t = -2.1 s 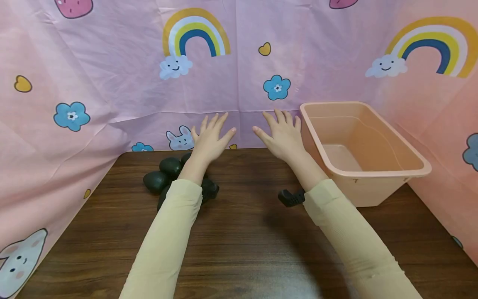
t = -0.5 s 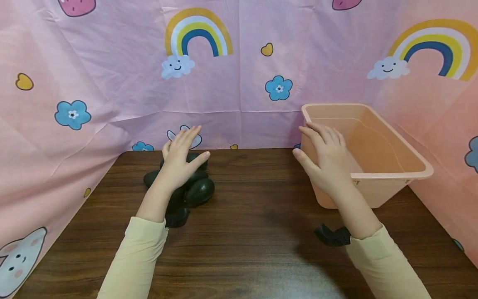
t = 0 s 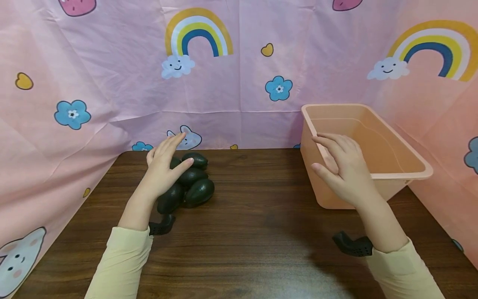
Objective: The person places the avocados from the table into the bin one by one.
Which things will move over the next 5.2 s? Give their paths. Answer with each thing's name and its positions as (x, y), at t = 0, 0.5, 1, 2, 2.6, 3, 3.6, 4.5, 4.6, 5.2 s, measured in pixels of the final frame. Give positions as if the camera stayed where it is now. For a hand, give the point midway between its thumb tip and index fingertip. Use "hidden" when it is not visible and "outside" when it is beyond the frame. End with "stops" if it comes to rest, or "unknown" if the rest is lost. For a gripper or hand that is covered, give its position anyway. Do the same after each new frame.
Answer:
left hand: (182, 146) (170, 153) (160, 157) (147, 162) (146, 165) (145, 168) (145, 173) stops
right hand: (303, 150) (319, 159) (335, 168) (355, 178) (362, 181) (360, 182) (356, 180) stops

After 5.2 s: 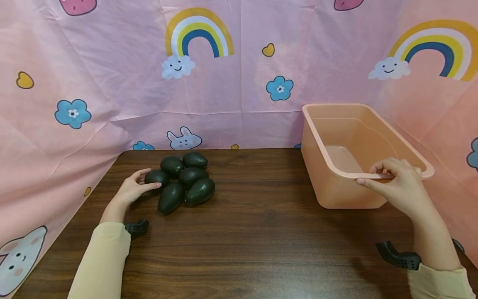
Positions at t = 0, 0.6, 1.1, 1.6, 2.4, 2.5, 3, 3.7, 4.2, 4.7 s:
dark green avocado: (156, 180) (153, 179) (152, 174) (161, 167) (177, 165) (180, 165) (192, 164) (209, 163) (219, 161) (226, 159)
left hand: (148, 175) (143, 172) (143, 168) (152, 161) (170, 161) (173, 161) (185, 160) (200, 159) (211, 156) (218, 155)

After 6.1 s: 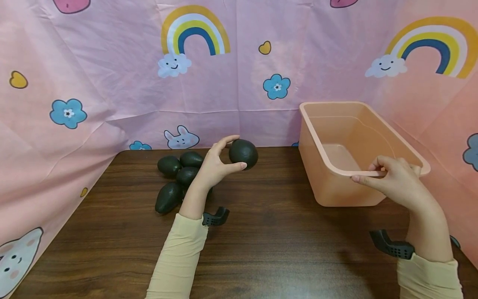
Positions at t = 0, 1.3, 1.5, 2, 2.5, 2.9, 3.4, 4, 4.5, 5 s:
dark green avocado: (243, 154) (268, 153) (271, 152) (279, 153) (289, 152) (294, 150) (300, 148) (309, 147) (317, 145) (324, 144)
left hand: (235, 150) (261, 149) (263, 148) (272, 150) (283, 148) (287, 146) (293, 144) (302, 143) (310, 141) (316, 139)

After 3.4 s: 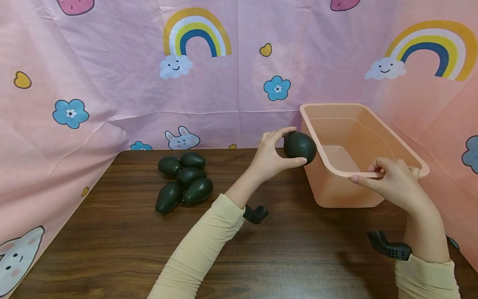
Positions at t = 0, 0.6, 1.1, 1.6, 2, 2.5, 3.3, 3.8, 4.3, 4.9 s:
dark green avocado: (300, 148) (309, 147) (317, 145) (323, 145) (327, 145) (334, 145) (340, 149) (340, 151) (333, 163) (333, 163)
left hand: (293, 145) (302, 144) (310, 142) (316, 140) (321, 141) (327, 143) (335, 145) (336, 149) (335, 149) (331, 152)

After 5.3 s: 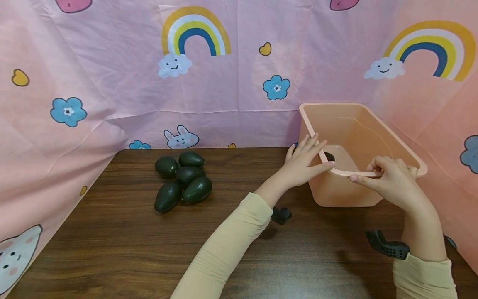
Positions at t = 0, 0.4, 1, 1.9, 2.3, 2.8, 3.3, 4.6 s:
left hand: (323, 152) (317, 157) (306, 163) (287, 165) (281, 162) (270, 159) (260, 158) (232, 160)

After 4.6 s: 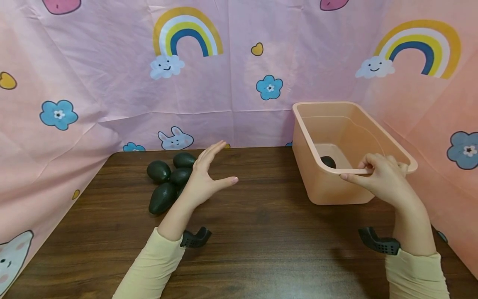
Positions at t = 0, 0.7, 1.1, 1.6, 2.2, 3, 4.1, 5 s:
left hand: (225, 160) (201, 159) (190, 154) (176, 154) (156, 156) (145, 159) (141, 165) (144, 165)

